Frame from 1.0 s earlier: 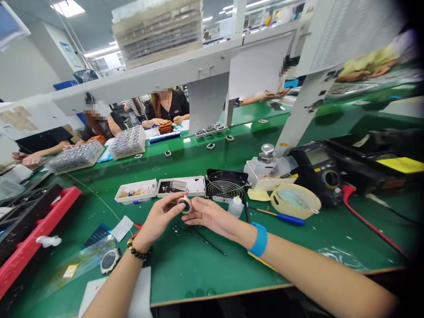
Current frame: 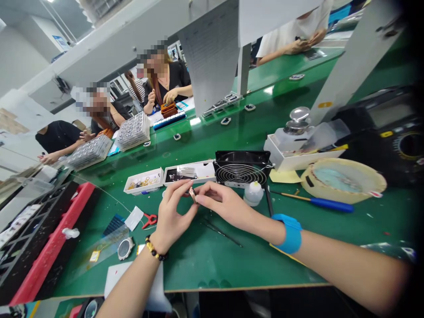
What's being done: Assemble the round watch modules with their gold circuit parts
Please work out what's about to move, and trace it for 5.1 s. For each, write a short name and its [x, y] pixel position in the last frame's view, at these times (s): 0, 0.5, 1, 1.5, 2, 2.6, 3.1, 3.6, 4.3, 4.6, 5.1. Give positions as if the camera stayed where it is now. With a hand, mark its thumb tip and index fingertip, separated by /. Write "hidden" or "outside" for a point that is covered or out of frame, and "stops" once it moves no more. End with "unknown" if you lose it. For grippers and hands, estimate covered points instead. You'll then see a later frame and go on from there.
rose-gold round watch case: [192, 193] [194, 195] [193, 196] [192, 196] [183, 190] [180, 190] [183, 191] [186, 192] [182, 193] [187, 207] [188, 213]
round watch module with gold circuit: [194, 194] [196, 194] [197, 194] [197, 194] [194, 191] [191, 191] [198, 192] [205, 195] [205, 197] [204, 200] [205, 203]
left hand: [195, 201]/[194, 183] [196, 202]/[195, 183] [197, 203]/[193, 185] [196, 203]/[193, 185] [195, 201]/[184, 182] [188, 197]/[184, 182] [189, 195]/[189, 181] [190, 196]/[191, 182] [186, 195]/[192, 189] [196, 195]/[198, 198] [201, 201]/[203, 212]
right hand: [196, 196]/[197, 199] [198, 198]/[199, 196] [202, 190]/[199, 196] [201, 195]/[199, 191] [200, 202]/[195, 182] [196, 195]/[191, 182] [200, 190]/[191, 184] [205, 192]/[191, 186] [204, 191]/[197, 191] [202, 193]/[195, 194] [199, 197]/[190, 197]

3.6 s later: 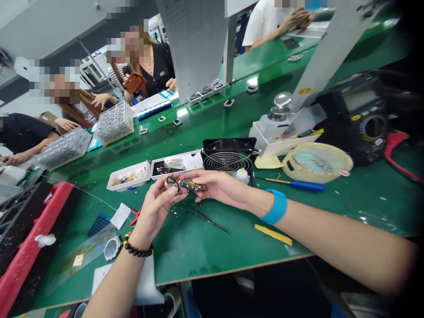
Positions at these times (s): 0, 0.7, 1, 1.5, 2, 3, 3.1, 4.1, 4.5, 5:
rose-gold round watch case: [172, 185] [169, 186] [175, 200] [176, 206] [175, 208] [163, 193] [163, 193] [165, 194] [166, 195] [168, 197]
round watch module with gold circuit: [193, 185] [193, 187] [192, 191] [193, 194] [192, 195] [179, 183] [179, 183] [181, 184] stops
left hand: [177, 188]/[178, 174] [172, 187]/[179, 180] [184, 186]/[186, 190] [189, 193]/[192, 203] [189, 192]/[193, 203] [181, 185]/[176, 187] [181, 186]/[176, 187] [182, 186]/[176, 190] stops
right hand: [192, 183]/[179, 177] [192, 182]/[185, 182] [190, 184]/[183, 185] [187, 189]/[178, 189] [187, 189]/[178, 190] [189, 175]/[182, 177] [188, 178]/[180, 178] [189, 183]/[179, 179] stops

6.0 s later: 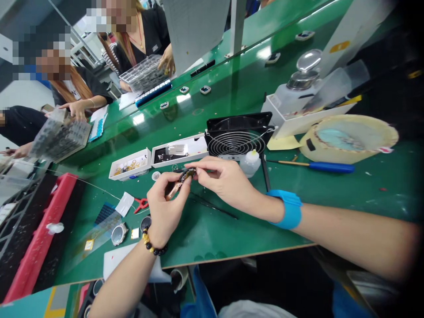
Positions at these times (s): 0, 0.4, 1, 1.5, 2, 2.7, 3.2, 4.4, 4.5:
rose-gold round watch case: [174, 190] [174, 191] [165, 184] [166, 182] [165, 182] [162, 182] [163, 184] stops
round watch module with gold circuit: [188, 174] [188, 175] [181, 172] [182, 171] [181, 171] [178, 171] stops
left hand: [190, 179]/[184, 179] [189, 181]/[185, 180] [183, 174]/[179, 175] [184, 174]/[181, 174] [183, 173]/[181, 172] [181, 175]/[176, 173] [183, 176]/[179, 175] [185, 178]/[183, 174] [185, 178]/[183, 173]
right hand: [197, 172]/[184, 167] [196, 173]/[182, 168] [192, 168]/[179, 166] [191, 170]/[179, 164] [192, 171]/[185, 163] [186, 176]/[188, 171] [187, 178]/[191, 173] [189, 171]/[188, 168] [189, 172]/[188, 168]

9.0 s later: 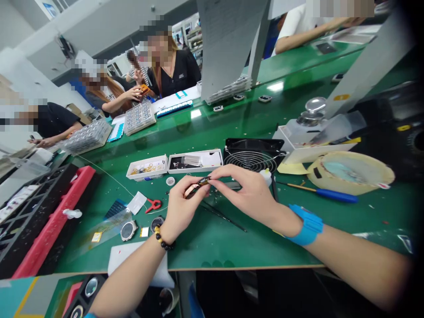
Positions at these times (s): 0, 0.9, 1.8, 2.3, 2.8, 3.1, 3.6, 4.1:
rose-gold round watch case: [191, 190] [191, 191] [191, 188] [191, 187] [192, 189] [193, 188] [191, 191] [201, 203]
round watch module with gold circuit: [205, 181] [204, 181] [214, 185] [206, 180] [207, 183] [207, 183] [210, 179] [277, 247]
right hand: [214, 180]/[212, 181] [214, 183]/[211, 180] [219, 186]/[219, 184] [217, 177]/[210, 176] [211, 179]/[210, 183] [212, 177]/[211, 184] [214, 174]/[213, 176] [283, 244]/[275, 234]

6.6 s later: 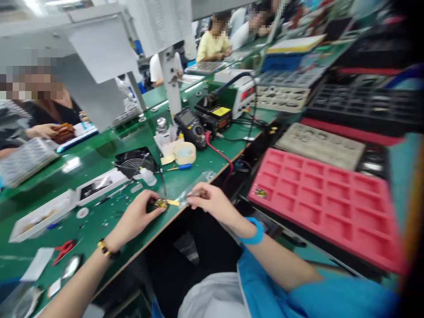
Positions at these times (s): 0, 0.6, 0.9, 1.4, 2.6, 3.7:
rose-gold round watch case: [194, 195] [82, 186] [92, 193] [96, 188] [100, 182] [100, 181]
round watch module with gold circuit: [161, 204] [72, 201] [78, 203] [89, 200] [96, 200] [96, 200]
left hand: [166, 207]/[162, 201] [78, 200]/[86, 194] [81, 201]/[89, 194] [90, 201]/[96, 195] [83, 201]/[99, 193] [89, 197]/[100, 192]
right hand: [186, 200]/[191, 197] [71, 197]/[86, 192] [81, 200]/[94, 197] [86, 195]/[95, 193] [90, 188]/[98, 186] [90, 187]/[100, 186]

